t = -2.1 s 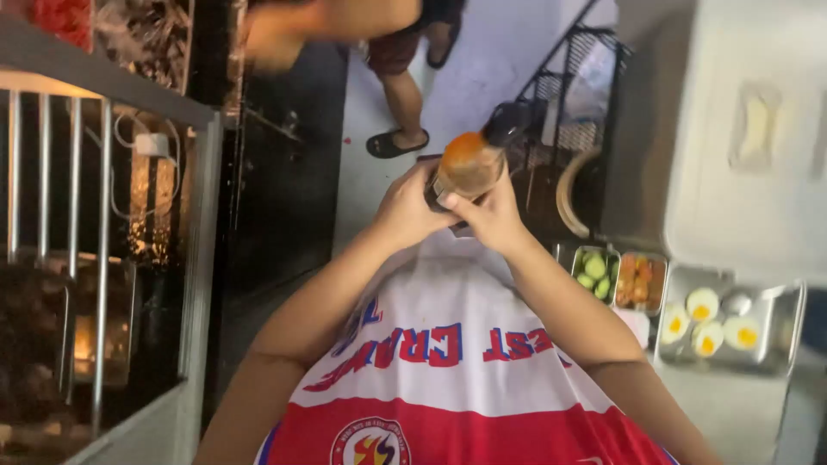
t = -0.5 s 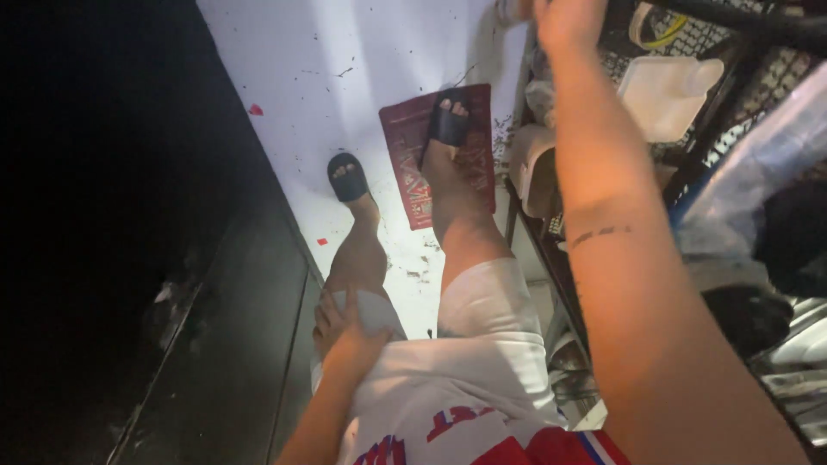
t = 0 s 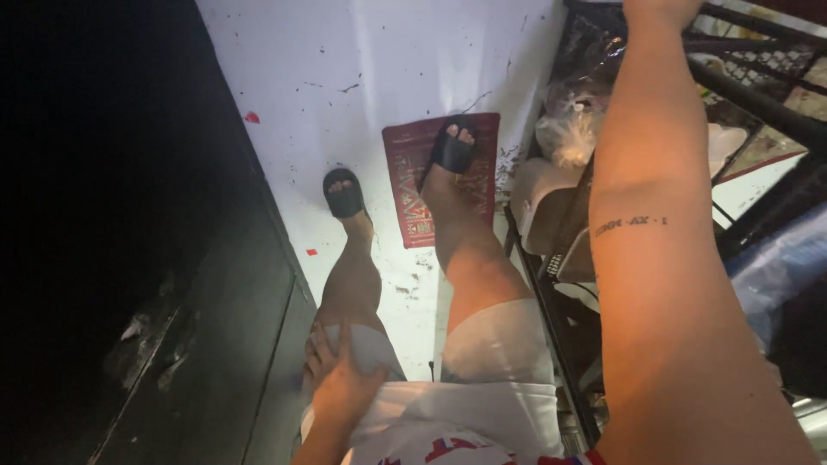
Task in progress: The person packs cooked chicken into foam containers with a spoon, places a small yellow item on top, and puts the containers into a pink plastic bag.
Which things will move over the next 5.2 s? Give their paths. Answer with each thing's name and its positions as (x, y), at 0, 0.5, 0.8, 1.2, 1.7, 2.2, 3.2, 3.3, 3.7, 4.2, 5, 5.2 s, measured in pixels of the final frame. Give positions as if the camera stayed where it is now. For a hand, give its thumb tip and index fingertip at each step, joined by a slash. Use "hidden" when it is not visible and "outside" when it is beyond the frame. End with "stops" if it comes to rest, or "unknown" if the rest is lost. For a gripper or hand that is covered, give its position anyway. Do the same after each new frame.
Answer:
sauce bottle with orange top: (596, 81) (666, 87) (712, 91) hidden hidden hidden hidden hidden hidden hidden hidden hidden
left hand: (385, 369)/(344, 317) (389, 373)/(361, 314) (360, 360)/(352, 341) unknown

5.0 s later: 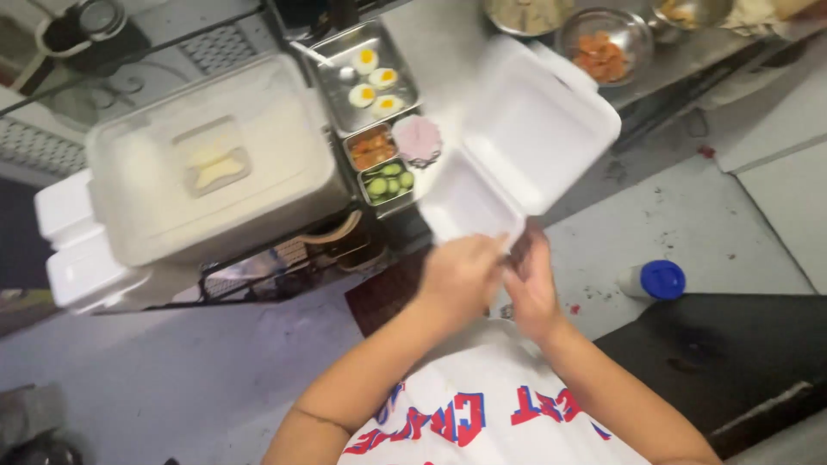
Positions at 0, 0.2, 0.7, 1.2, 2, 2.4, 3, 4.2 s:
white foam clamshell container: (517, 155) (582, 196) (697, 225) (727, 122) (488, 46) (481, 55) stops
white foam clamshell container: hidden hidden hidden (622, 209) (500, 148) (490, 137) (527, 106) (527, 106)
steel mixing bowl with orange sauce: (603, 48) (603, 48) (603, 48) (603, 48) (603, 48) (603, 48) (603, 48) (609, 26)
metal spoon: (555, 58) (555, 58) (555, 58) (555, 58) (555, 58) (576, 37) (609, 5) outside
sauced chicken pieces: (601, 57) (601, 57) (601, 57) (601, 57) (601, 57) (601, 57) (601, 57) (614, 30)
left hand: (486, 260)/(495, 247) (553, 269)/(553, 238) (656, 219)/(666, 209) (638, 156)/(642, 156) (473, 123)/(473, 132) (464, 113)/(460, 137) (508, 92)/(485, 91) (626, 47)/(588, 49)
right hand: (519, 270)/(525, 217) (593, 241)/(594, 233) (684, 257)/(701, 255) (757, 154)/(764, 155) (535, 35)/(545, 25) (548, 58)/(542, 56) outside/(633, 1) outside

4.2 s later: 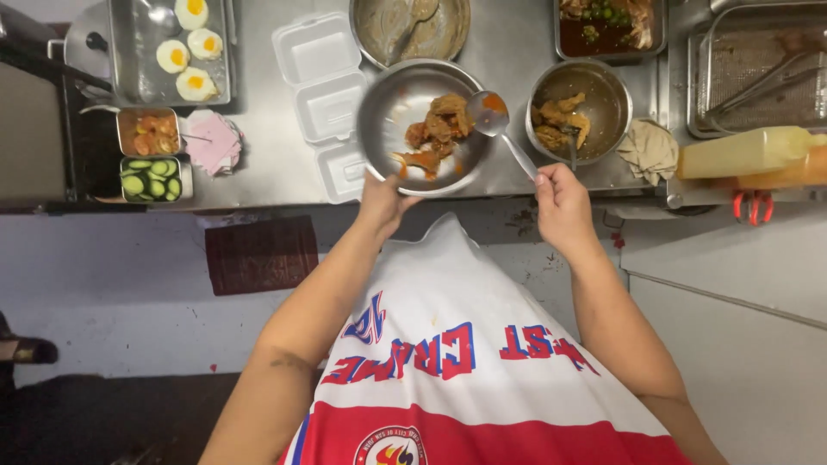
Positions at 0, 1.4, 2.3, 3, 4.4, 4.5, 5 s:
steel mixing bowl with orange sauce: (424, 128) (451, 158) (513, 140) (529, 117) (522, 118) (529, 102) (530, 87)
metal spoon: (504, 133) (512, 180) (580, 174) (592, 180) (583, 191) stops
sauced chicken pieces: (437, 132) (442, 156) (502, 134) (531, 82) (525, 103) (522, 103) (532, 90)
left hand: (402, 173)/(380, 147) (403, 201)/(394, 165) (481, 178)/(463, 144) (488, 173)/(469, 133) (484, 166)/(467, 132) (491, 149)/(473, 116) (493, 154)/(466, 115)
right hand: (542, 174)/(534, 176) (525, 244)/(518, 241) (615, 237)/(604, 233) (626, 246)/(614, 241) (619, 253)/(608, 249) stops

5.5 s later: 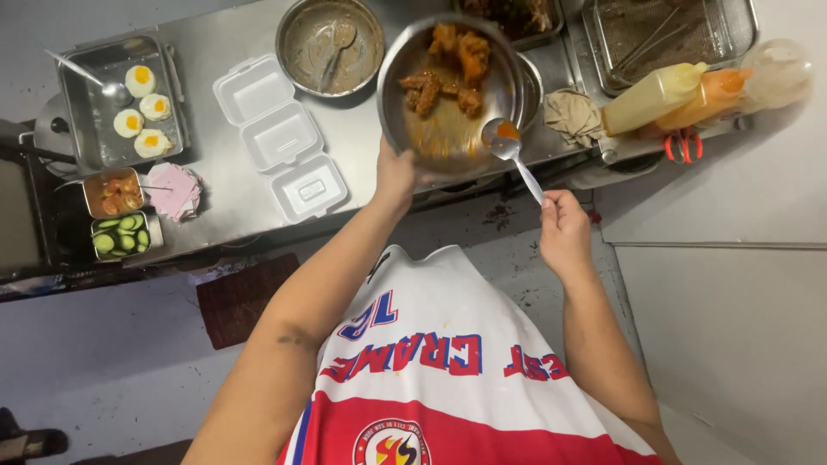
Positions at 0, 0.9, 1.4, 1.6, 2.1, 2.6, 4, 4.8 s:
steel mixing bowl with orange sauce: (451, 94) (454, 115) (454, 101) (446, 60) (451, 86) (476, 105) (488, 88) (498, 115)
metal spoon: (514, 155) (525, 160) (527, 161) (532, 156) (542, 159) (548, 154) (561, 160) (568, 128)
sauced chicken pieces: (450, 67) (459, 84) (454, 101) (450, 54) (455, 51) (474, 90) (483, 91) (498, 110)
left hand: (413, 149)/(391, 120) (417, 159)/(398, 133) (422, 146)/(403, 123) (422, 123)/(395, 97) (424, 137)/(397, 112) (446, 148)/(423, 127) (461, 142)/(437, 119) (466, 162)/(437, 135)
right hand: (548, 200)/(539, 199) (558, 205)/(548, 204) (562, 203)/(552, 202) (567, 201)/(558, 201) (578, 199)/(568, 198) (585, 194)/(575, 194) (599, 201)/(589, 201) (601, 157)/(596, 156)

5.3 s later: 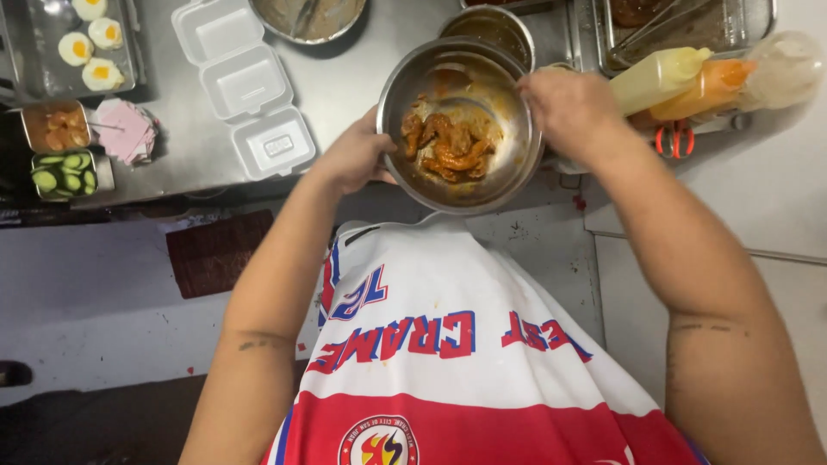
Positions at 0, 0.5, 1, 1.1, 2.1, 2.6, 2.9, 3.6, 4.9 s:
steel mixing bowl with orange sauce: (460, 125) (405, 110) (357, 98) (332, 89) (212, 56) (178, 84) (177, 104) (159, 117) (115, 100)
metal spoon: (484, 126) (423, 138) (380, 122) (369, 110) (281, 100) (254, 131) (235, 138) (237, 114) (206, 128)
sauced chicken pieces: (447, 146) (383, 120) (342, 123) (327, 117) (201, 62) (188, 95) (189, 111) (178, 96) (118, 120)
left hand: (392, 152)/(402, 106) (374, 157)/(348, 127) (317, 142)/(311, 114) (293, 130)/(289, 104) (174, 107)/(163, 74) (160, 137)/(138, 123) (159, 159)/(139, 147) (152, 175)/(131, 163) (87, 156)/(80, 126)
right hand: (531, 97)/(523, 100) (454, 151)/(448, 150) (406, 134)/(406, 134) (401, 123)/(402, 123) (314, 106)/(312, 107) (282, 125)/(278, 129) (263, 126)/(260, 131) (267, 98)/(266, 103) (222, 114)/(231, 123)

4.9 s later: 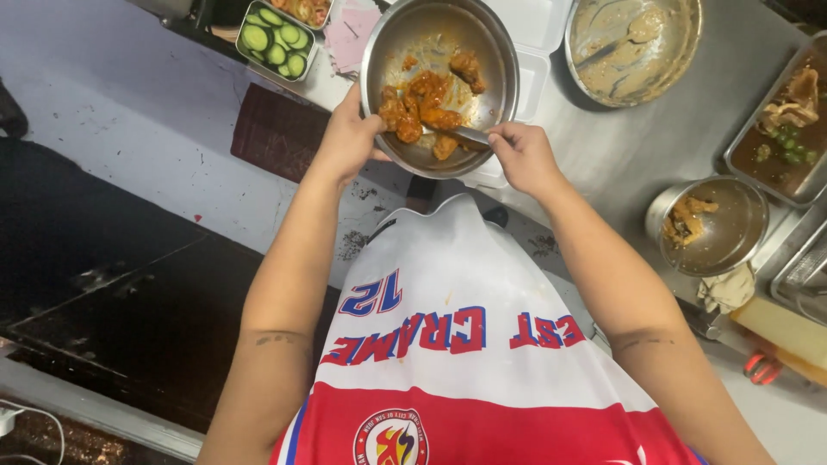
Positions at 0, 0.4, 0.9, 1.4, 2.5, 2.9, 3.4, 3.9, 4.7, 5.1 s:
steel mixing bowl with orange sauce: (439, 85) (426, 76) (417, 82) (368, 112) (441, 78) (461, 75) (471, 95) (377, 95) (466, 99) (465, 74)
metal spoon: (464, 132) (467, 129) (483, 115) (531, 100) (519, 107) (473, 123) (495, 101) (533, 109) (525, 116) (473, 141)
sauced chicken wing: hidden (452, 97) (473, 94) (504, 81) (537, 101) stops
sauced chicken wing: hidden hidden hidden hidden hidden (433, 95) (462, 62) (488, 81) hidden hidden
sauced chicken pieces: (426, 103) (415, 94) (432, 77) (391, 109) (455, 85) (478, 79) (501, 118) (415, 103) (485, 136) (441, 117)
left hand: (380, 123)/(382, 76) (370, 122)/(360, 74) (369, 130)/(352, 91) (333, 160)/(314, 130) (388, 125)/(377, 63) (415, 141)/(387, 88) (422, 150)/(400, 106) (351, 153)/(317, 119) (403, 102)/(421, 49) (412, 103)/(413, 58)
right hand: (492, 136)/(488, 144) (504, 133)/(495, 137) (540, 124)/(529, 120) (558, 105)/(552, 104) (546, 126)/(544, 134) (503, 140)/(497, 134) (523, 117)/(513, 110) (563, 117)/(556, 116) (558, 130)/(550, 131) (498, 154)/(491, 149)

